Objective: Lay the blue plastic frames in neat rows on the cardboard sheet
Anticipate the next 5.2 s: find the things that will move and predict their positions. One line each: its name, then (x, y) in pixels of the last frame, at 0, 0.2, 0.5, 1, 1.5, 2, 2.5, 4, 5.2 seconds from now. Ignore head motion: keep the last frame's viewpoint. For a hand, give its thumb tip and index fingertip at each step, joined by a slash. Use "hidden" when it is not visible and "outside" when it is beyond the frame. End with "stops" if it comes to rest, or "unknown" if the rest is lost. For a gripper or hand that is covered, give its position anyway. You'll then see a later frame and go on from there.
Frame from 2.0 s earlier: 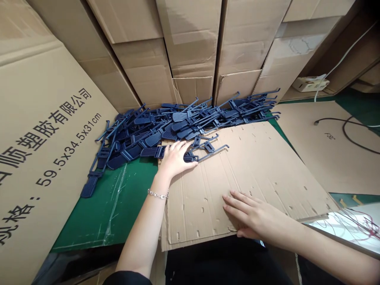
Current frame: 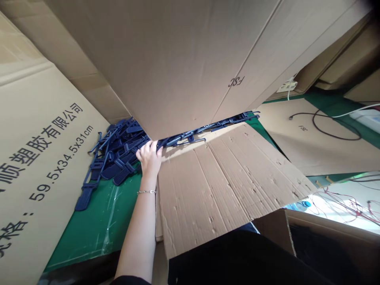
flat cardboard sheet: hidden hidden hidden (255, 185) (239, 181) (250, 183) (266, 187) (225, 181) (225, 181)
blue plastic frame: hidden hidden hidden hidden hidden hidden hidden (191, 142) (178, 182)
left hand: (161, 148)/(157, 141) (160, 150)/(161, 144) (161, 152)/(163, 145) (162, 151)/(163, 145) (164, 152)/(165, 145) (163, 153)/(165, 147) (162, 153)/(164, 148) (157, 155)/(157, 146) (157, 152)/(157, 146)

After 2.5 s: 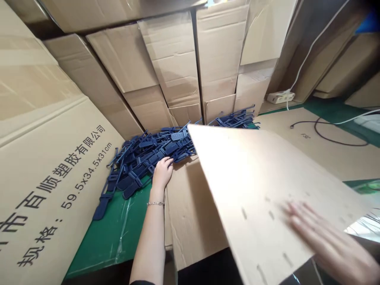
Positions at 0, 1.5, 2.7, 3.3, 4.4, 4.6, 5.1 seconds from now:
flat cardboard sheet: (270, 194) (227, 187) stops
blue plastic frame: hidden (197, 153) (186, 190) (181, 192) (178, 182) (178, 181) (178, 185)
blue plastic frame: hidden hidden hidden hidden (124, 168) (120, 175) (182, 178)
left hand: (171, 164)/(173, 159) (167, 166)/(167, 157) (167, 163)/(167, 157) (169, 165)/(164, 158) (122, 166)/(135, 161) (121, 164)/(139, 158) (192, 158)/(196, 180)
right hand: (315, 241)/(295, 222) (197, 156)/(192, 152) (190, 189)/(181, 184) (187, 235)/(172, 206) (185, 210)/(174, 195) (185, 210)/(174, 195) (191, 194)/(178, 202)

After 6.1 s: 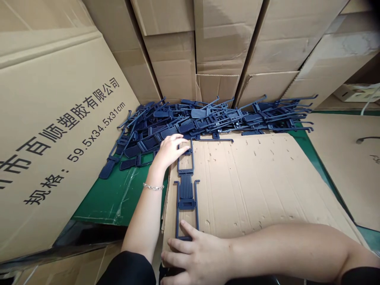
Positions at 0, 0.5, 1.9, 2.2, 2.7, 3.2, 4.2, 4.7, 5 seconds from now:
blue plastic frame: (185, 170) (185, 167) (184, 167) (184, 167) (187, 162) stops
left hand: (188, 147)/(189, 143) (193, 152)/(189, 138) (187, 155)/(184, 144) (185, 143)/(182, 139) (167, 138)/(168, 136) (173, 138)/(167, 127) (207, 133)/(215, 120) (201, 126)/(207, 119) (200, 123)/(207, 116)
right hand: outside/(164, 282) outside/(161, 279) outside/(153, 260) outside/(154, 260) (214, 151)/(209, 143) (210, 147)/(206, 144) (211, 146)/(205, 143) (211, 145)/(205, 143) (199, 155)/(194, 145)

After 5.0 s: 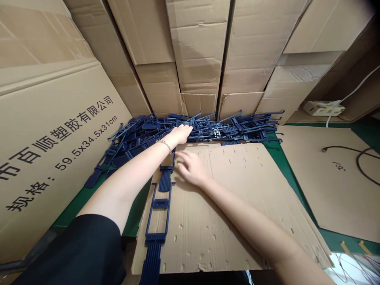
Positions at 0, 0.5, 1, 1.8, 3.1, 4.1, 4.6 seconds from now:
bunch of blue plastic frames: hidden (188, 130) (185, 116) (117, 117) (88, 205) (92, 195) (118, 200)
blue plastic frame: hidden hidden hidden hidden hidden (95, 215) (121, 203)
left hand: (184, 136)/(191, 130) (185, 134)/(191, 129) (187, 117)/(194, 114) (133, 130)/(131, 125) (112, 207)/(109, 196) (133, 197)/(133, 195) (111, 218)/(140, 215)
right hand: (178, 165)/(175, 155) (165, 190)/(163, 170) (165, 189)/(163, 173) (165, 190)/(162, 175) (161, 201)/(158, 178) (120, 243)/(130, 225) (142, 206)/(141, 214)

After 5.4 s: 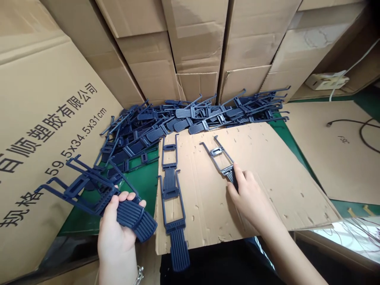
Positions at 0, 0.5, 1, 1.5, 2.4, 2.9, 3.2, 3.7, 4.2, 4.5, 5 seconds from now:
bunch of blue plastic frames: (100, 199) (76, 206) (86, 207) (86, 210) (82, 209) (159, 208) (185, 206) (174, 201) (130, 196) (125, 196) (121, 200)
blue plastic frame: (226, 166) (224, 165) (199, 162) (191, 160) stops
blue plastic frame: hidden hidden hidden hidden hidden (188, 199) (212, 192) (272, 190) (242, 193) (244, 194) (243, 217)
left hand: (119, 195)/(121, 198) (101, 201)/(100, 200) (109, 204)/(107, 207) (109, 207)/(108, 209) (107, 205)/(108, 209) (176, 225)/(176, 207) (210, 223)/(203, 204) (203, 216)/(190, 192) (170, 206)/(153, 187) (162, 200)/(149, 185) (158, 203)/(145, 187)
right hand: (231, 180)/(236, 163) (230, 178)/(223, 161) (192, 179)/(190, 159) (181, 176)/(181, 157) (164, 263)/(160, 216) (194, 208)/(178, 208) (218, 205)/(224, 217) (267, 184)/(282, 204) (244, 187)/(243, 184) (251, 211)/(243, 186) (252, 250)/(231, 225)

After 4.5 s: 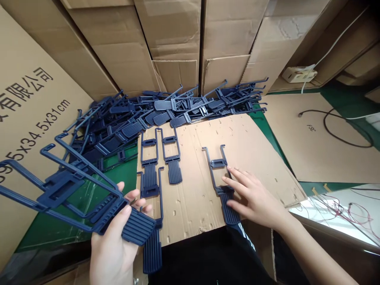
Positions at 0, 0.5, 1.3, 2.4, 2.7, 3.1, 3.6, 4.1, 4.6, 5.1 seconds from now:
bunch of blue plastic frames: (86, 202) (82, 207) (44, 227) (45, 170) outside outside outside (3, 250) (17, 249) (27, 241)
blue plastic frame: (224, 186) (224, 208) (223, 211) (220, 216) (223, 211) (212, 208) (187, 223) (179, 225) stops
left hand: (133, 201)/(120, 187) (129, 205)/(115, 189) (108, 217)/(94, 201) (113, 178)/(96, 161) (79, 238)/(55, 225) (64, 258)/(45, 244) (70, 233)/(54, 221) (74, 230)/(63, 219) (77, 229)/(65, 220) (81, 226)/(72, 216)
right hand: (230, 202)/(223, 179) (232, 237)/(212, 217) (222, 278)/(222, 201) (210, 255)/(214, 218) (223, 256)/(216, 216) (207, 243)/(202, 214) (191, 254)/(177, 237) (183, 253)/(169, 241) (184, 250)/(170, 238) (183, 249)/(170, 235)

